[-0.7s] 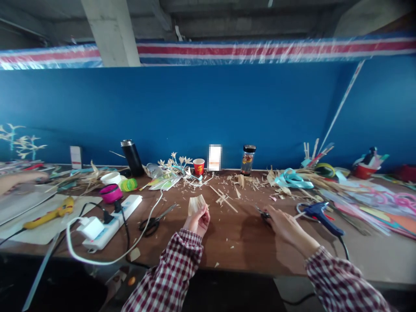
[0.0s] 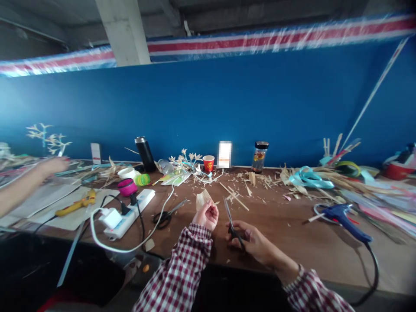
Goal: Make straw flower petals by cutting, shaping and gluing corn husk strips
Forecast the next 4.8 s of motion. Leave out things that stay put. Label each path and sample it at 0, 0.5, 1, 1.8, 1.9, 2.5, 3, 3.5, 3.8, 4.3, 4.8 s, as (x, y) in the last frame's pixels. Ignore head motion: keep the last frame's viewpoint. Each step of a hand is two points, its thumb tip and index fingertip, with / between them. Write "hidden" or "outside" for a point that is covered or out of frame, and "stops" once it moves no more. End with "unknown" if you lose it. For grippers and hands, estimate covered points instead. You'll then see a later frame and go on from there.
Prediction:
black-handled scissors: (232, 226) (224, 230) (225, 229) stops
right hand: (233, 240)/(229, 227) (228, 230)/(220, 232) (231, 230)/(221, 232) stops

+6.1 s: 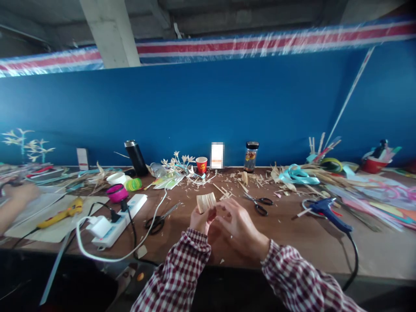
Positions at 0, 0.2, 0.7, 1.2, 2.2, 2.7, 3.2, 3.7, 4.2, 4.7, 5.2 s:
pale corn husk piece: (206, 203) (207, 204) (210, 204) (206, 202) (225, 199) (220, 205) (211, 200) stops
left hand: (215, 206)/(210, 204) (217, 207)/(214, 205) (218, 208)/(216, 206) (212, 206)/(210, 206) (231, 198)/(229, 200) (223, 198)/(221, 199) (214, 194)/(212, 195) stops
right hand: (221, 216)/(217, 207) (218, 214)/(216, 206) (222, 207)/(220, 210) (235, 199)/(233, 206) (233, 201)/(230, 207) (227, 207)/(227, 213) (227, 207)/(226, 212) (233, 200)/(231, 201) (237, 199)/(238, 202) (227, 199)/(228, 198) (233, 198)/(231, 200)

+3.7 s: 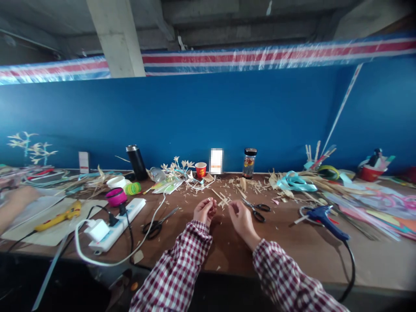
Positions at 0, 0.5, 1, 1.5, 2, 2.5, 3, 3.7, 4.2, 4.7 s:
pale corn husk piece: (211, 205) (211, 203) (211, 203) (212, 203) (212, 202) (211, 195) (219, 192) (221, 190) stops
long narrow straw strip: (224, 200) (227, 195) (227, 199) hidden hidden hidden (236, 199) stops
left hand: (214, 202)/(212, 200) (215, 201)/(213, 200) (214, 201)/(213, 200) (214, 201)/(213, 200) (215, 201)/(214, 200) (214, 194)/(212, 194) (221, 190)/(220, 192) (222, 192)/(221, 194) (226, 194)/(226, 195) (227, 192)/(227, 196)
right hand: (232, 205)/(230, 206) (235, 205)/(236, 208) (226, 204)/(227, 204) (231, 203)/(230, 205) (232, 203)/(229, 202) (233, 201)/(230, 200) (235, 196)/(231, 195) (228, 192)/(228, 195) (228, 195)/(228, 198) (229, 200)/(230, 201)

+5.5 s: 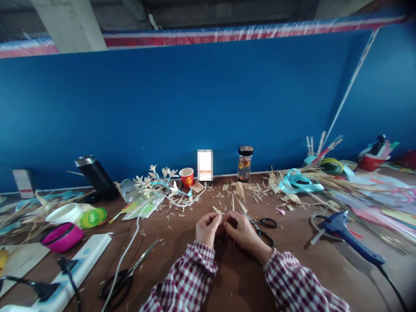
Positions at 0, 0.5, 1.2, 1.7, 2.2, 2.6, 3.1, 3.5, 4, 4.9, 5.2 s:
right hand: (225, 224)/(226, 227) (226, 221)/(225, 223) (227, 218)/(225, 218) (226, 216)/(226, 220) (227, 215)/(227, 220) (227, 216)/(227, 218) (226, 217)/(227, 218) (226, 217)/(228, 219) (226, 218)/(228, 218) (225, 221)/(225, 218) (224, 224)/(226, 220)

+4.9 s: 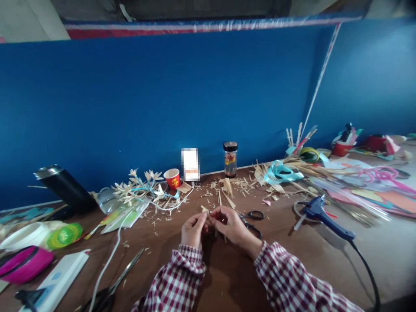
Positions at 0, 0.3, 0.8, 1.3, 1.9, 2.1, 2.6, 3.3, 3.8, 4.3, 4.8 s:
right hand: (211, 220)/(211, 217) (211, 223)/(213, 219) (211, 224)/(209, 225) (211, 224)/(212, 226) (224, 214)/(223, 216) (223, 230)/(224, 226) (221, 229)/(219, 227) (212, 223)/(217, 224) (211, 221)/(213, 222) stops

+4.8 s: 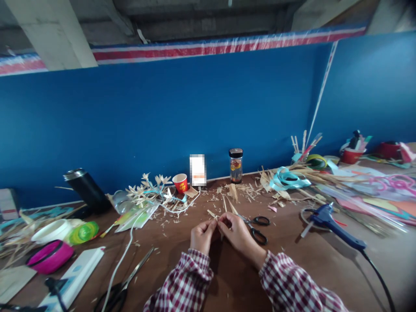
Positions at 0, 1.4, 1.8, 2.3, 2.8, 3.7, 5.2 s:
left hand: (216, 221)/(218, 221) (216, 221)/(217, 223) (214, 219)/(213, 218) (213, 218)/(211, 217) (212, 216)/(212, 220) (207, 215)/(206, 218) (216, 221)/(216, 221)
right hand: (220, 222)/(220, 225) (219, 223)/(219, 226) (218, 222)/(218, 221) (216, 227)/(217, 231) (217, 226)/(219, 232) (223, 232)/(220, 234) (217, 221)/(218, 224)

